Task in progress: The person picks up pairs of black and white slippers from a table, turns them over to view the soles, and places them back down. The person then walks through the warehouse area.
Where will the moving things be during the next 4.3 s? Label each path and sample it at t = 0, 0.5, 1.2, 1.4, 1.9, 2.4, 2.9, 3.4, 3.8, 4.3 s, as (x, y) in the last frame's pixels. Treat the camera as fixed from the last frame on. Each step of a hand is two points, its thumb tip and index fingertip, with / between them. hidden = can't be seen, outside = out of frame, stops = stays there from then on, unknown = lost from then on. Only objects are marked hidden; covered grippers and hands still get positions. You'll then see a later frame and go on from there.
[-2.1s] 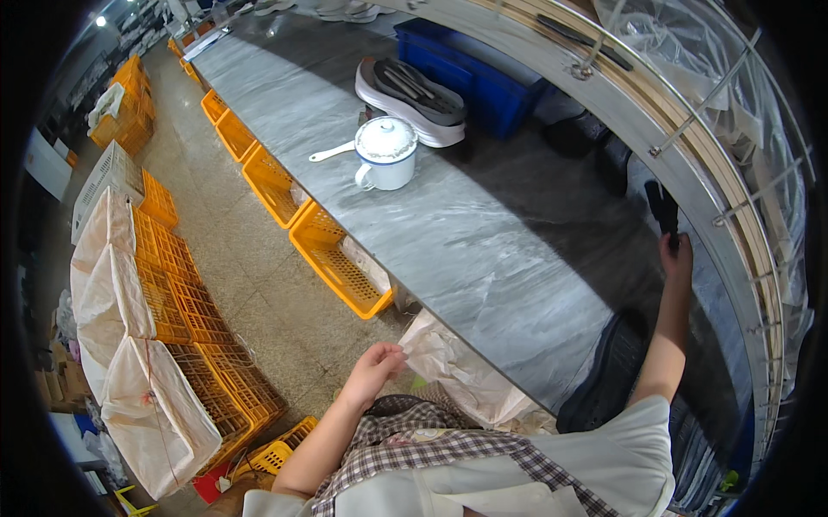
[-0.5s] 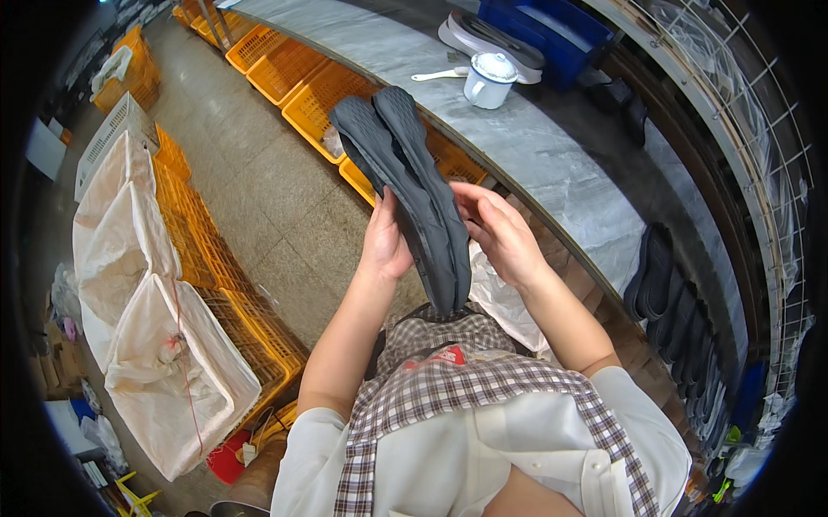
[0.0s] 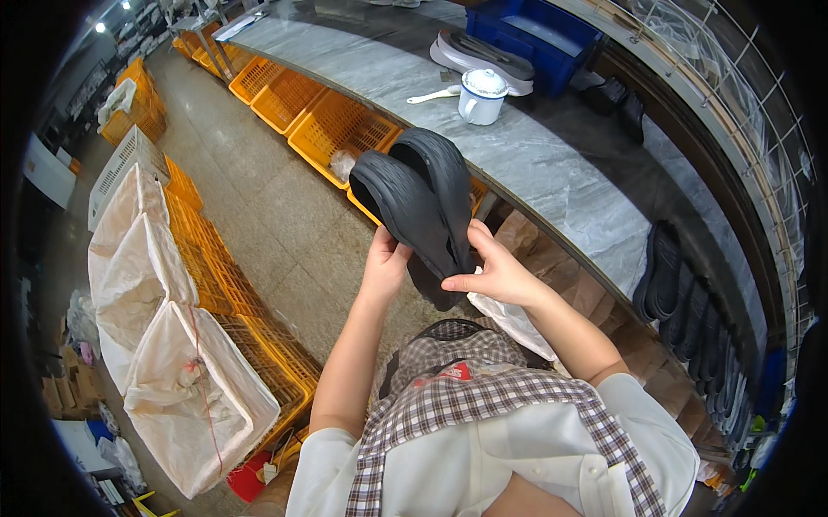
pair of black slipper soles: (420, 213) (425, 217) (479, 219) (564, 228) (634, 250) (633, 239) stops
pair of black slipper soles: (631, 118) (631, 118) (631, 118) (631, 118) (631, 118) (631, 118) (636, 126) (532, 97) (333, 125) (312, 125)
left hand: (411, 235)/(407, 218) (409, 230)/(407, 209) (477, 239)/(460, 207) (519, 247)/(503, 206) (500, 248)/(495, 239) (490, 249)/(488, 246) (474, 252)/(474, 250) (443, 204)/(444, 192) (342, 138)/(347, 135) (315, 133)/(351, 129)
right hand: (445, 290)/(444, 232) (453, 278)/(454, 222) (506, 265)/(523, 213) (566, 258)/(576, 220) (634, 259)/(647, 249) (639, 150)/(638, 151) (650, 140)/(645, 137) (608, 194)/(586, 175) (373, 185)/(401, 162) (336, 140)/(345, 146)

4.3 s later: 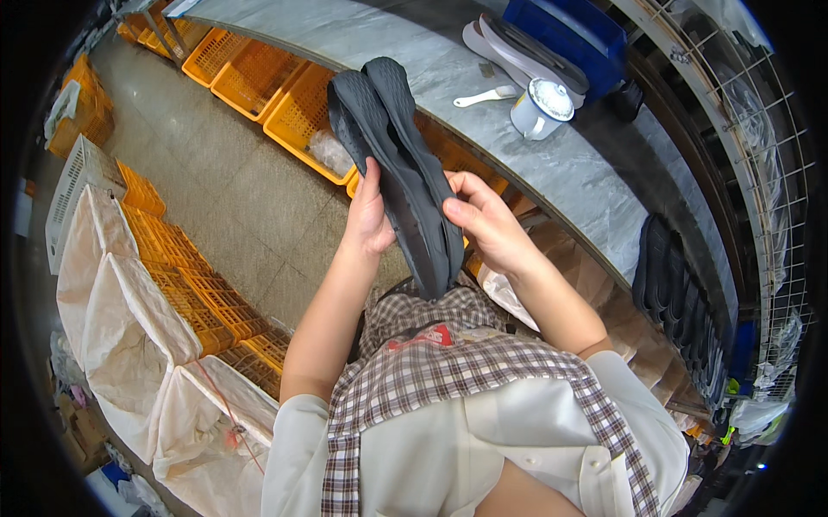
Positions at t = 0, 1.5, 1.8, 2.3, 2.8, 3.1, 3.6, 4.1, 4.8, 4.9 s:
pair of black slipper soles: (401, 174) (432, 176) (432, 174) (529, 166) (640, 228) (632, 229) (632, 223) stops
pair of black slipper soles: (626, 100) (626, 100) (626, 100) (626, 100) (626, 100) (626, 100) (629, 111) (632, 120) (395, 161) (381, 157)
left hand: (364, 159)/(410, 152) (401, 165)/(424, 152) (418, 181)/(417, 155) (513, 209)/(472, 136) (499, 235)/(502, 214) (490, 231)/(488, 218) (472, 216)/(468, 209) (459, 238)/(451, 230) (391, 148)/(393, 142) (370, 146)/(375, 140)
right hand: (444, 201)/(448, 204) (460, 187)/(446, 158) (473, 199)/(457, 192) (507, 224)/(551, 178) (639, 233)/(641, 225) (627, 233)/(633, 230) (630, 135)/(625, 137) (648, 133)/(640, 129) (468, 228)/(475, 160) (445, 236)/(456, 163)

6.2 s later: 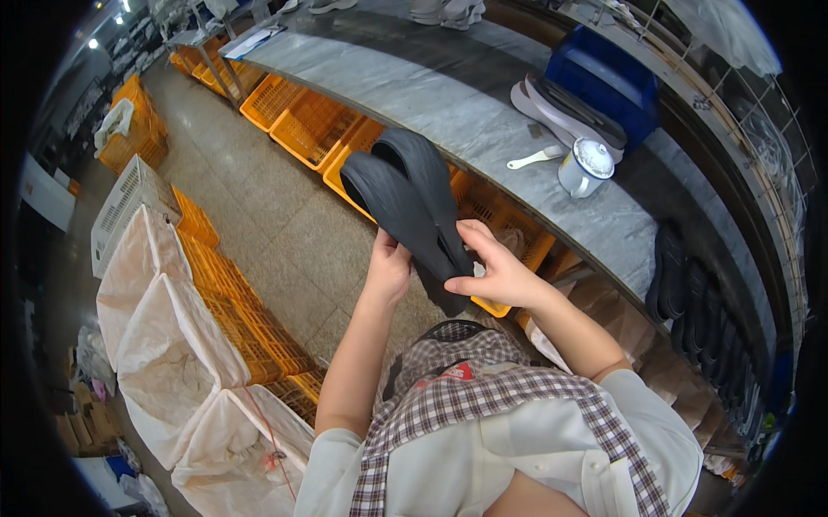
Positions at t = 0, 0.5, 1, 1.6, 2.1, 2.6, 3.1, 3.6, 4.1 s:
pair of black slipper soles: (414, 213) (441, 230) (501, 228) (642, 251) stops
white sole with dark insole and rods: (573, 112) (573, 112) (573, 112) (573, 112) (573, 112) (576, 117) (579, 95) (580, 81) (579, 90)
left hand: (411, 229)/(407, 210) (424, 234)/(443, 219) (491, 252)/(474, 221) (519, 277)/(509, 251) (501, 274)/(486, 254) (474, 300)/(460, 292) (472, 299)/(463, 291) (471, 296)/(465, 291) (478, 292)/(475, 290)
right hand: (448, 289)/(446, 227) (479, 234)/(460, 222) (520, 276)/(534, 229) (647, 261)/(642, 255) (629, 149)/(630, 156) (617, 133)/(610, 141) (629, 111)/(619, 117) (625, 97)/(616, 103) (621, 106)/(613, 111)

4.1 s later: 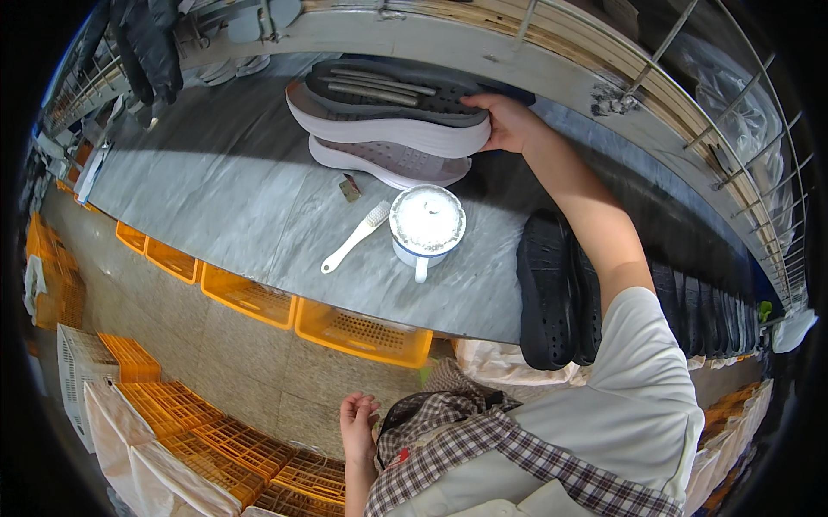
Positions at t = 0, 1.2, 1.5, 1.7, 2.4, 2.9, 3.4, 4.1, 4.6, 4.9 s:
white sole with dark insole and rods: (388, 103) (402, 140) stops
nested white shoe soles: (258, 52) (258, 52) (258, 52) (258, 52) (258, 52) (258, 52) (270, 58) (126, 193) (63, 256) (56, 260)
nested white shoe soles: (256, 46) (256, 46) (256, 46) (256, 46) (256, 46) (256, 46) (269, 54) (120, 205) (58, 263) (53, 273)
nested white shoe soles: (255, 40) (255, 40) (255, 40) (255, 40) (255, 40) (255, 40) (268, 49) (115, 216) (54, 275) (50, 290)
left hand: (364, 400)/(362, 396) (377, 396)/(376, 388) (358, 408)/(358, 400) (323, 426)/(324, 419) (244, 463)/(245, 458) (195, 402)/(197, 400) (180, 359)/(185, 361) (128, 296)/(132, 289) (72, 284)/(77, 269) (63, 292)/(66, 276)
right hand: (461, 97)/(453, 106) (476, 129)/(463, 140) (490, 116)/(489, 120) (522, 124)/(524, 114) (204, 254)/(210, 247) (255, 95)/(263, 94) (275, 55)/(294, 57) (146, 237)/(167, 216) (87, 305)/(85, 265) (63, 259)/(73, 259)

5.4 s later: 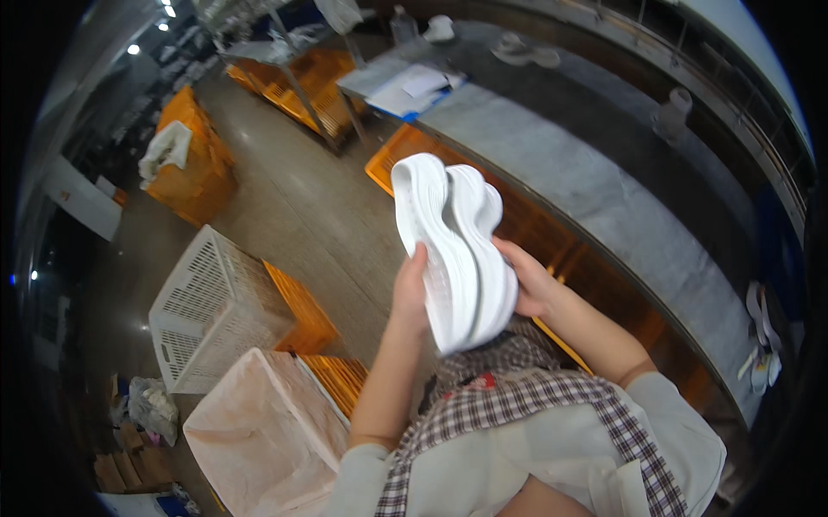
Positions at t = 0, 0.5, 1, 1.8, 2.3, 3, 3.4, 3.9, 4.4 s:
nested white shoe soles: (495, 252) (503, 309) (508, 314) (516, 273) (510, 263) (508, 217) (513, 266) (499, 249) (501, 255)
nested white shoe soles: (471, 256) (487, 297) (493, 303) (488, 273) (478, 266) (482, 258) (477, 279) (477, 263) (478, 266)
nested white shoe soles: (436, 252) (467, 284) (473, 288) (457, 277) (446, 270) (444, 282) (444, 286) (449, 275) (448, 275)
left hand: (420, 246)/(444, 238) (454, 277)/(475, 276) unknown
right hand: (494, 239)/(462, 249) (511, 267)/(482, 290) (515, 269)/(486, 291) (514, 274)/(508, 260) (507, 295)/(504, 252) (501, 299)/(503, 240) (516, 254)/(495, 236) (529, 276)/(506, 261) (529, 289)/(510, 269)

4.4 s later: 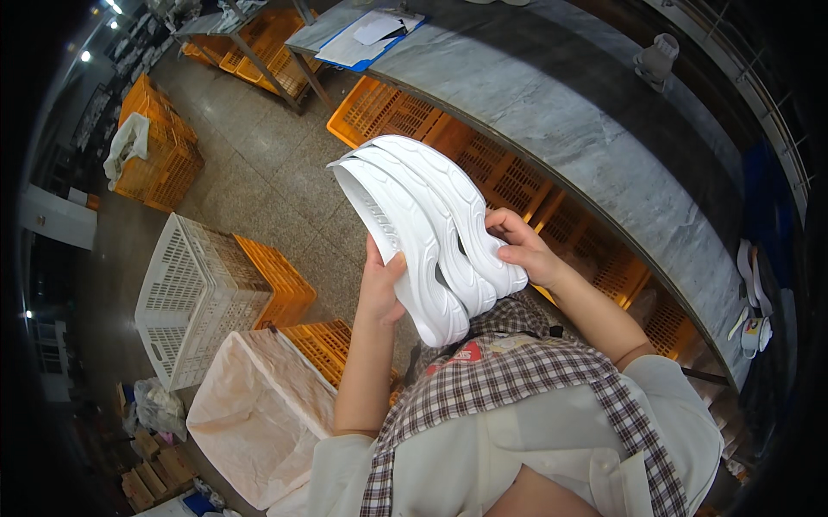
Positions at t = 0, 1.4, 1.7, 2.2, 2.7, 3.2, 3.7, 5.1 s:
nested white shoe soles: (466, 213) (672, 210) (667, 218) stops
nested white shoe soles: (437, 230) (501, 183) (508, 176) (527, 184) (701, 214) (685, 223) stops
nested white shoe soles: (399, 248) (475, 186) (483, 180) (491, 195) (496, 187) (510, 189) (573, 210) (728, 223)
left hand: (407, 250)/(385, 213) (496, 173)/(532, 170) (502, 169)/(537, 169) (524, 175)/(548, 182) (485, 160)/(528, 149) (495, 162)/(549, 166) (572, 212)/(560, 172) (533, 230)/(535, 227)
right hand: (500, 252)/(477, 228) (689, 251)/(678, 225) (682, 258)/(665, 243) (576, 273)/(602, 226) (711, 262)/(697, 236) (704, 262)/(678, 253) (627, 283)/(653, 243) (733, 250)/(732, 235)

